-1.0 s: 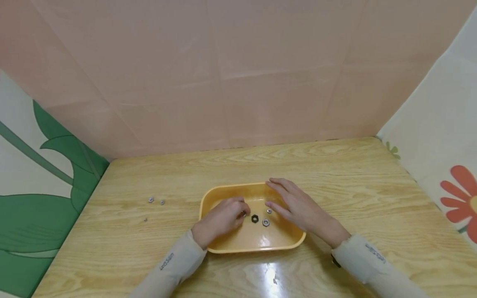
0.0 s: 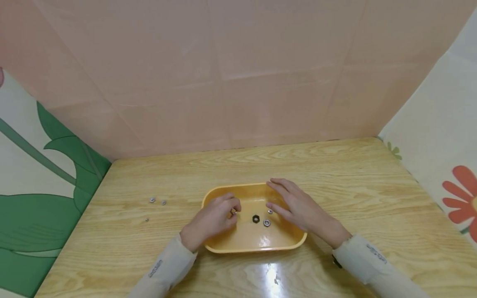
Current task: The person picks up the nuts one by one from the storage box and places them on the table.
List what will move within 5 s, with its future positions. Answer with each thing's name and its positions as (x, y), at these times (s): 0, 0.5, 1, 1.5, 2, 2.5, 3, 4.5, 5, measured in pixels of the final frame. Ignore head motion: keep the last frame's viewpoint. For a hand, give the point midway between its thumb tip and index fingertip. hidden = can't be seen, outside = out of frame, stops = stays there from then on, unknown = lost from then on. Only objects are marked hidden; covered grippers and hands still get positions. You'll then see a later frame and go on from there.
large silver hex nut: (233, 212) (226, 209) (210, 201) (194, 200) (178, 203) (161, 206) (149, 207) (138, 212) (138, 213)
left hand: (245, 214) (238, 212) (224, 203) (209, 202) (192, 205) (176, 207) (164, 207) (155, 211) (173, 201)

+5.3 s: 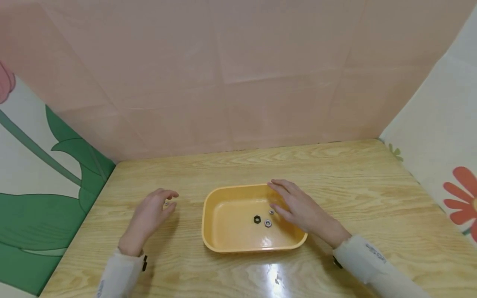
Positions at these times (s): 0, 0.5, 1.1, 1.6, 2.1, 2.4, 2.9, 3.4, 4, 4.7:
left hand: (185, 201) (199, 201) (212, 204) (218, 206) (226, 210) (229, 209) (236, 204) (236, 199) stops

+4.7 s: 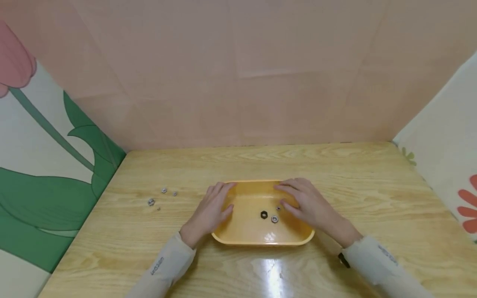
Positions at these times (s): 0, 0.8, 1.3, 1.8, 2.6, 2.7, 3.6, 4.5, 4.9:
small silver hex nut: (279, 208) (279, 208) (279, 208) (279, 208) hidden hidden hidden hidden (321, 189)
right hand: (286, 195) (286, 204) (288, 210) (289, 210) (291, 214) (291, 214) (292, 208) (311, 193) (328, 190)

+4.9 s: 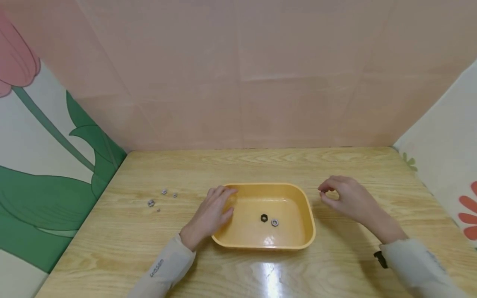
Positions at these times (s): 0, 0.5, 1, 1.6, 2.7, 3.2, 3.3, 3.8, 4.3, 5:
small silver hex nut: (322, 193) (332, 197) hidden hidden (345, 200) stops
right hand: (329, 194) (341, 199) (350, 202) (351, 203) (335, 198) (330, 199) (329, 199) (322, 201) (317, 204) (304, 211)

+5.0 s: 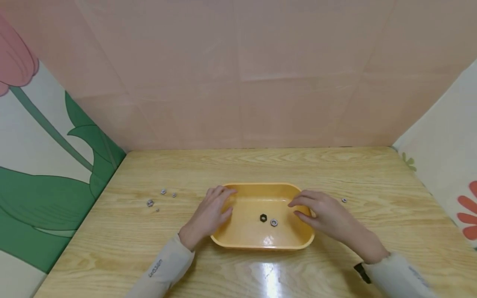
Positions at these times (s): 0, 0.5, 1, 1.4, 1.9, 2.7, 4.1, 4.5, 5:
right hand: (302, 211) (294, 213) (288, 216) (284, 220) (280, 224) stops

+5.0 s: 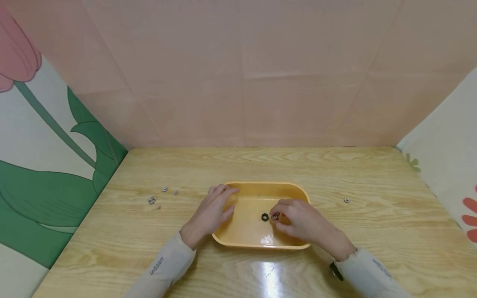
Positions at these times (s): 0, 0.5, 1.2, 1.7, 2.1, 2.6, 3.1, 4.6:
large silver hex nut: (276, 217) (275, 215) (284, 210) (289, 208) (296, 206) (306, 203) (323, 200) (361, 200)
right hand: (281, 221) (282, 217) (290, 212) (296, 211) (304, 209) (314, 205) (331, 202) (365, 201)

